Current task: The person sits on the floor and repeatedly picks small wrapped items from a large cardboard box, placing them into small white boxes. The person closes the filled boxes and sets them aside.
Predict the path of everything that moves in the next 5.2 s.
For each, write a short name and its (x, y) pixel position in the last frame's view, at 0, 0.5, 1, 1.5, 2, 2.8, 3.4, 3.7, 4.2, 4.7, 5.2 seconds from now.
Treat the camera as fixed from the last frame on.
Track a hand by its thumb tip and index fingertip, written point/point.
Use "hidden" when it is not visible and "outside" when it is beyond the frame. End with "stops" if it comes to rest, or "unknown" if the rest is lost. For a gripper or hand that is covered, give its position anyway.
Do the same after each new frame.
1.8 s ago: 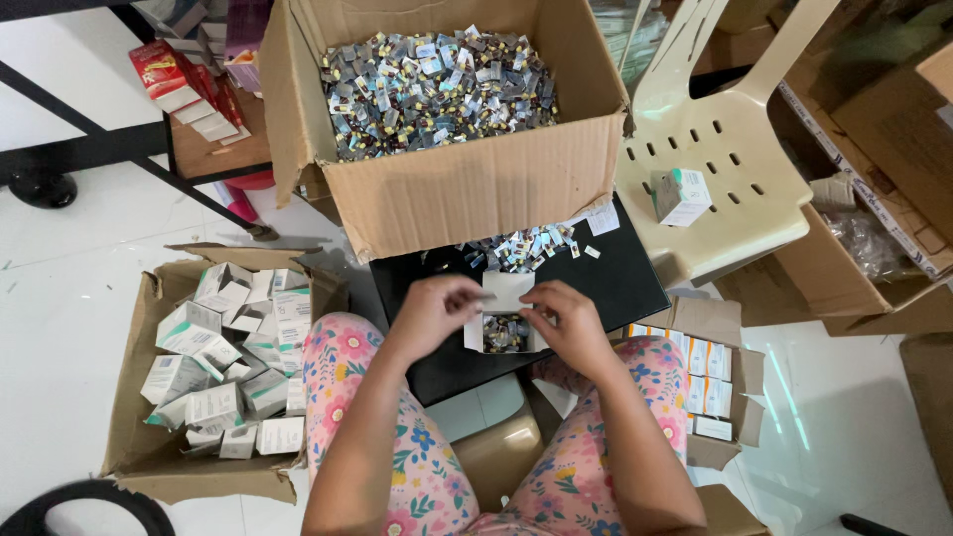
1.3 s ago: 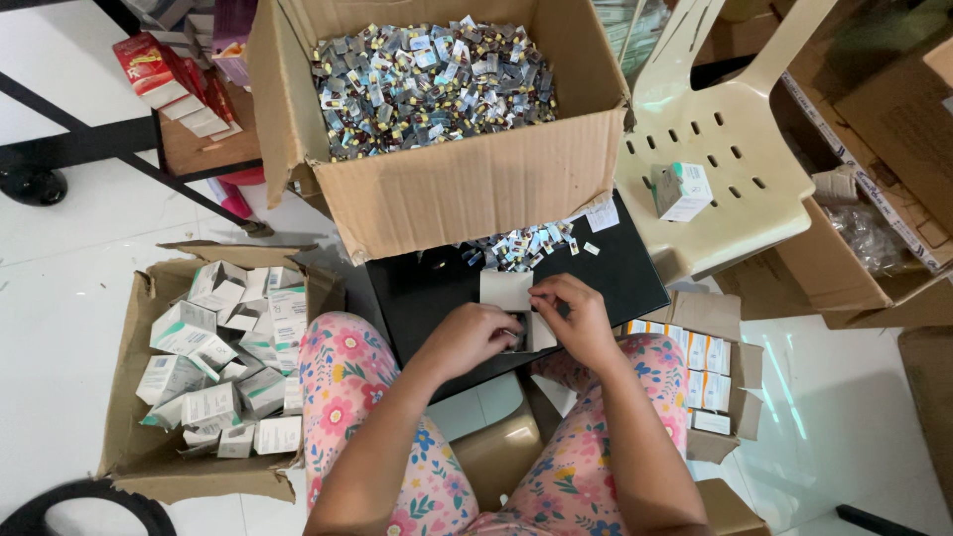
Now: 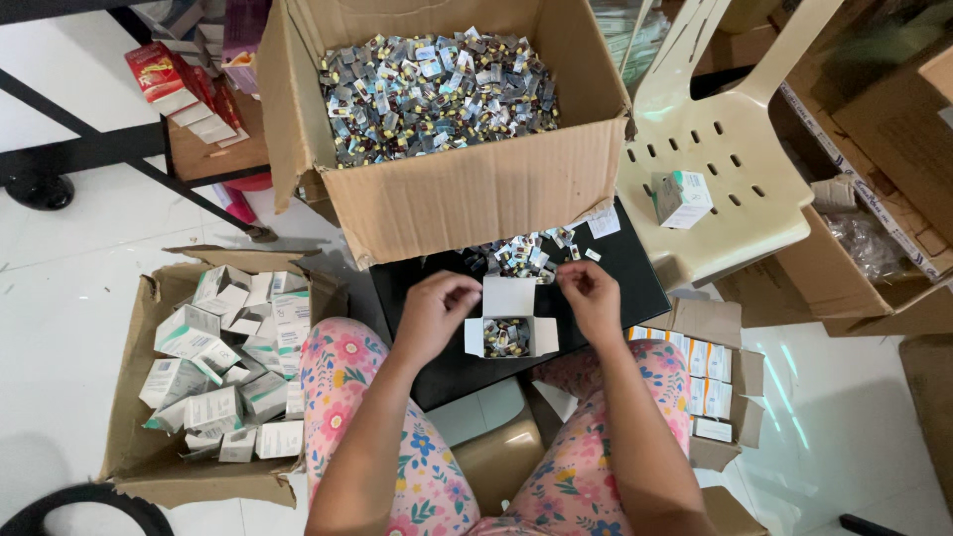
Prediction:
small foil-wrapped capsule: (479, 293) (511, 341) hidden hidden hidden hidden hidden hidden hidden hidden hidden
small foil-wrapped capsule: hidden hidden hidden hidden hidden hidden (460, 267) (505, 321) (502, 332) hidden hidden
small foil-wrapped capsule: hidden hidden hidden hidden hidden (548, 265) (540, 270) (567, 273) (515, 325) hidden hidden
left hand: (475, 295)/(477, 288) (488, 304)/(492, 294) (478, 281)/(478, 279) (479, 272)/(474, 267) (507, 338)/(505, 325) (470, 281)/(466, 252) (461, 273)/(461, 257) (503, 327)/(507, 315) (496, 340)/(497, 334) (470, 264)/(467, 249) (480, 283)/(485, 273)
right hand: (561, 278)/(560, 270) (564, 278)/(564, 271) (550, 284)/(552, 278) (544, 285)/(547, 278) (552, 282)/(553, 274) (557, 274)/(559, 267) (546, 278)/(547, 264) (566, 275)/(569, 263) (522, 331)/(521, 319) (580, 266)/(576, 254) (551, 275)/(547, 254)

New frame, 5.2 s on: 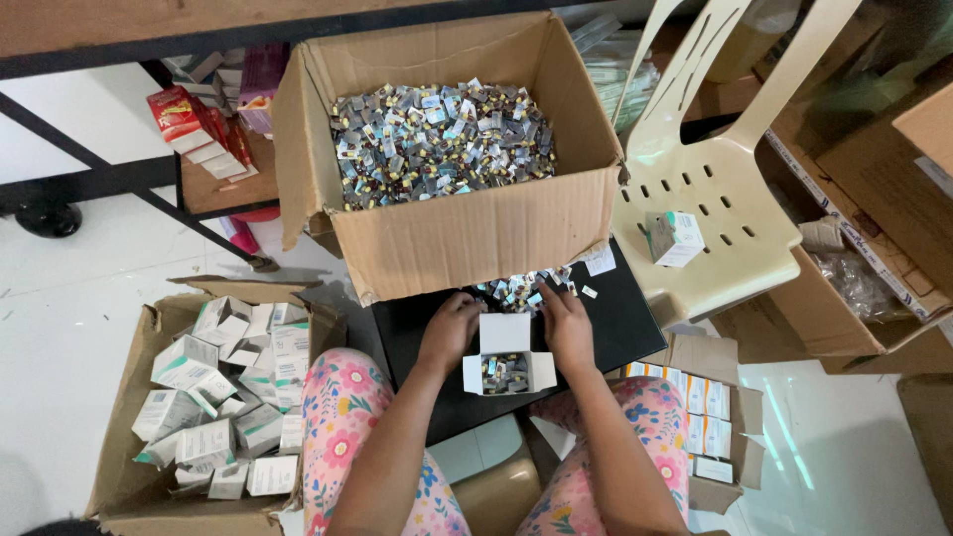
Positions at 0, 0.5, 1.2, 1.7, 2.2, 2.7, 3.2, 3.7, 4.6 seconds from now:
small foil-wrapped capsule: (476, 302) (450, 302) (493, 343) hidden hidden hidden hidden hidden hidden
small foil-wrapped capsule: hidden (554, 301) (523, 343) hidden hidden hidden hidden hidden hidden
small foil-wrapped capsule: hidden hidden hidden (468, 313) (468, 313) (465, 310) (476, 326) (504, 374) hidden
small foil-wrapped capsule: hidden hidden hidden hidden hidden (549, 308) (518, 352) hidden hidden
left hand: (478, 317)/(483, 307) (452, 302)/(453, 293) (494, 349)/(488, 338) (503, 383)/(530, 356) (460, 325)/(459, 296) (464, 319)/(461, 311) (476, 333)/(473, 321) (512, 387)/(508, 366) (474, 301)/(473, 283)
right hand: (548, 310)/(543, 289) (552, 305)/(554, 295) (522, 351)/(522, 338) (554, 324)/(553, 316) (538, 331)/(538, 298) (547, 314)/(550, 306) (525, 354)/(525, 349) (560, 320)/(558, 313) (516, 305)/(525, 283)

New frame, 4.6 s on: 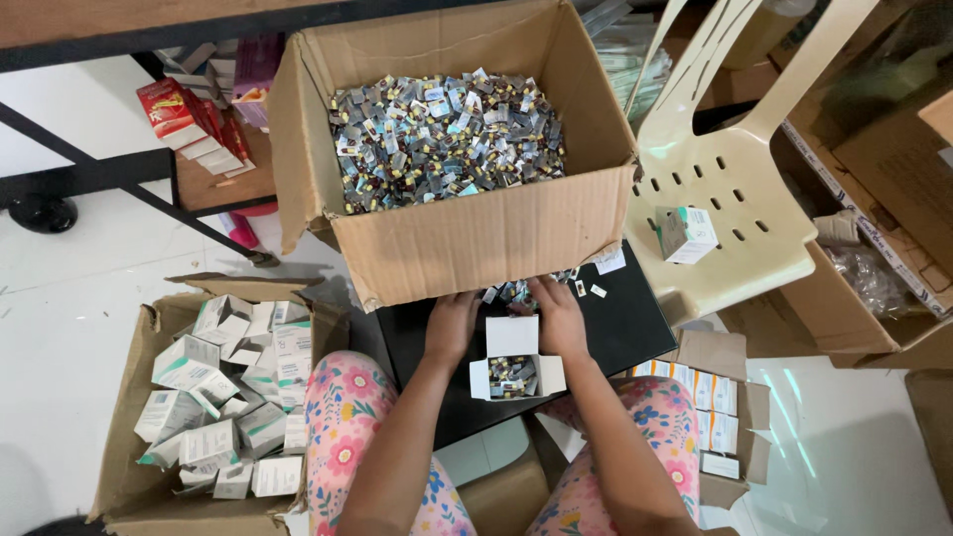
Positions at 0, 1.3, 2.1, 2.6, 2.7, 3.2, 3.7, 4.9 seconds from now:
small foil-wrapped capsule: hidden (493, 326) (501, 347) (500, 357) (501, 356) hidden hidden hidden
small foil-wrapped capsule: hidden (565, 302) (517, 359) (517, 359) (518, 361) hidden hidden hidden
left hand: (479, 302)/(478, 283) (494, 334)/(494, 319) (502, 357)/(503, 341) (504, 360)/(507, 340) (500, 358)/(507, 340) (493, 349)/(502, 331) (485, 332)/(493, 314) (513, 383)/(515, 372)
right hand: (523, 306)/(532, 283) (568, 303)/(561, 294) (525, 364)/(516, 354) (523, 361)/(515, 351) (524, 360)/(511, 351) (530, 353)/(520, 348) (546, 329)/(553, 307) (536, 365)/(538, 355)

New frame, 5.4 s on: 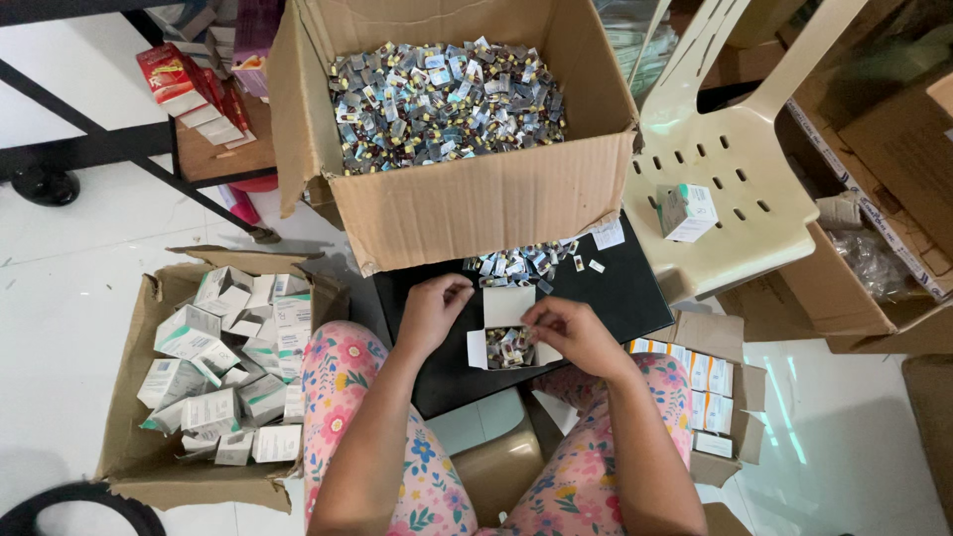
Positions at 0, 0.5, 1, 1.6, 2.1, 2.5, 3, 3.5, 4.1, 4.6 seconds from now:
small foil-wrapped capsule: hidden hidden hidden hidden (552, 250) (544, 309) (523, 333) hidden hidden hidden
small foil-wrapped capsule: hidden hidden hidden hidden hidden (466, 269) (506, 304) (501, 315) (519, 322) hidden
left hand: (472, 290)/(470, 283) (472, 294)/(470, 286) (473, 286)/(471, 276) (485, 288)/(494, 271) (475, 265)/(468, 258) (461, 271)/(461, 265) (498, 307)/(498, 300) (504, 320)/(503, 313) (515, 326)/(517, 316) (461, 300)/(454, 289)
right hand: (533, 330)/(527, 320) (528, 328)/(531, 330) (566, 285)/(571, 280) (516, 264)/(515, 245) (542, 255)/(548, 253) (536, 321)/(537, 304) (523, 345)/(522, 320) (534, 311)/(537, 308) (545, 298)/(547, 291) (550, 293)/(552, 284)

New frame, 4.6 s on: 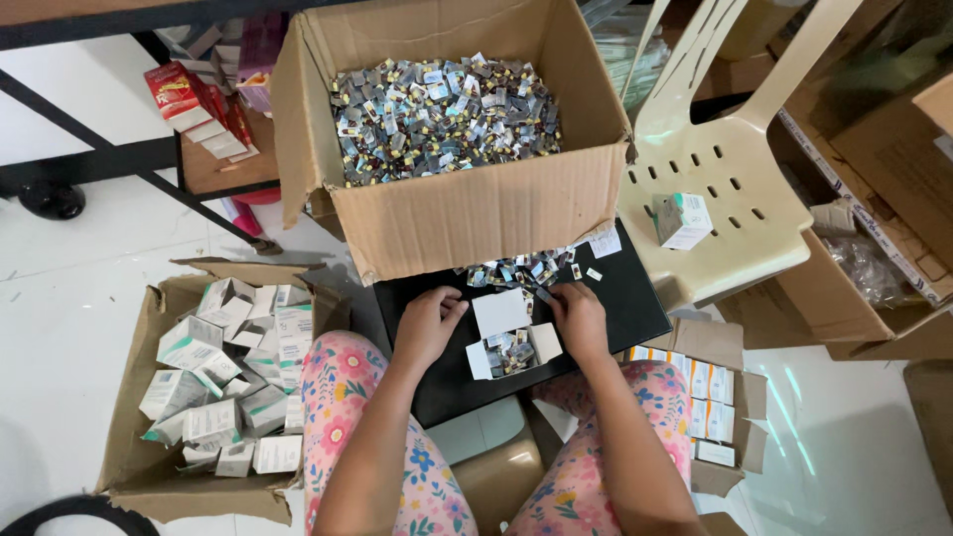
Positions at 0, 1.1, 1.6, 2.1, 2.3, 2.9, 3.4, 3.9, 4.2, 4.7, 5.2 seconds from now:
small foil-wrapped capsule: hidden (471, 280) (511, 338) hidden hidden hidden hidden hidden hidden hidden hidden
small foil-wrapped capsule: hidden (560, 287) (539, 321) hidden hidden hidden hidden hidden hidden hidden hidden
small foil-wrapped capsule: hidden hidden hidden hidden hidden hidden (492, 293) (511, 334) hidden hidden hidden
small foil-wrapped capsule: hidden hidden hidden hidden hidden hidden (548, 293) (525, 330) hidden hidden hidden
left hand: (465, 306)/(457, 296) (471, 286)/(471, 273) (520, 356)/(513, 347) (471, 292)/(471, 269) (489, 298)/(501, 277) (470, 283)/(471, 277) (481, 299)/(484, 292) (509, 352)/(515, 331) (468, 298)/(468, 283) (470, 302)/(477, 284) (468, 284)/(466, 276)
right hand: (553, 300)/(555, 291) (563, 288)/(567, 283) (544, 323)/(543, 315) (564, 285)/(561, 268) (544, 292)/(545, 269) (544, 288)/(553, 278) (562, 300)/(562, 296) (529, 334)/(528, 322) (547, 313)/(552, 299) (533, 310)/(534, 288) (544, 295)/(545, 287)

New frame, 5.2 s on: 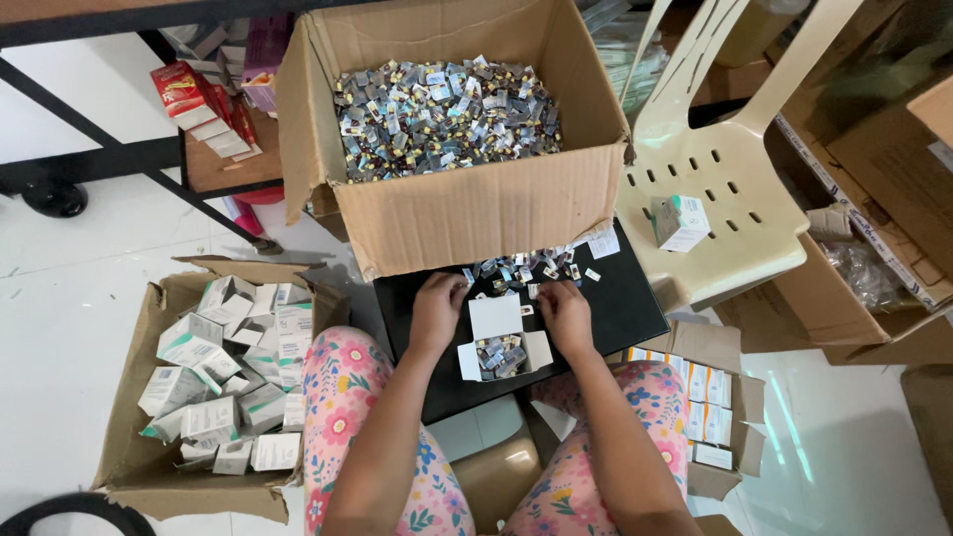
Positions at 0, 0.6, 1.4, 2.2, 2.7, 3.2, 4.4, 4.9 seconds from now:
small foil-wrapped capsule: (468, 277) (469, 278) (508, 341) hidden hidden hidden hidden hidden
small foil-wrapped capsule: hidden (552, 298) (523, 334) hidden hidden hidden hidden hidden
small foil-wrapped capsule: hidden hidden hidden hidden hidden (534, 289) (523, 328) hidden
left hand: (466, 286)/(464, 279) (468, 289)/(466, 280) (503, 348)/(505, 340) (454, 306)/(453, 295) (455, 281)/(450, 277) (466, 315)/(477, 299) (457, 283)/(452, 273) (511, 325)/(509, 312)
right hand: (541, 298)/(543, 290) (551, 302)/(553, 290) (537, 342)/(534, 332) (534, 303)/(538, 298) (539, 301)/(538, 290) (541, 295)/(542, 286) (534, 338)/(532, 324) (529, 313)/(532, 307)

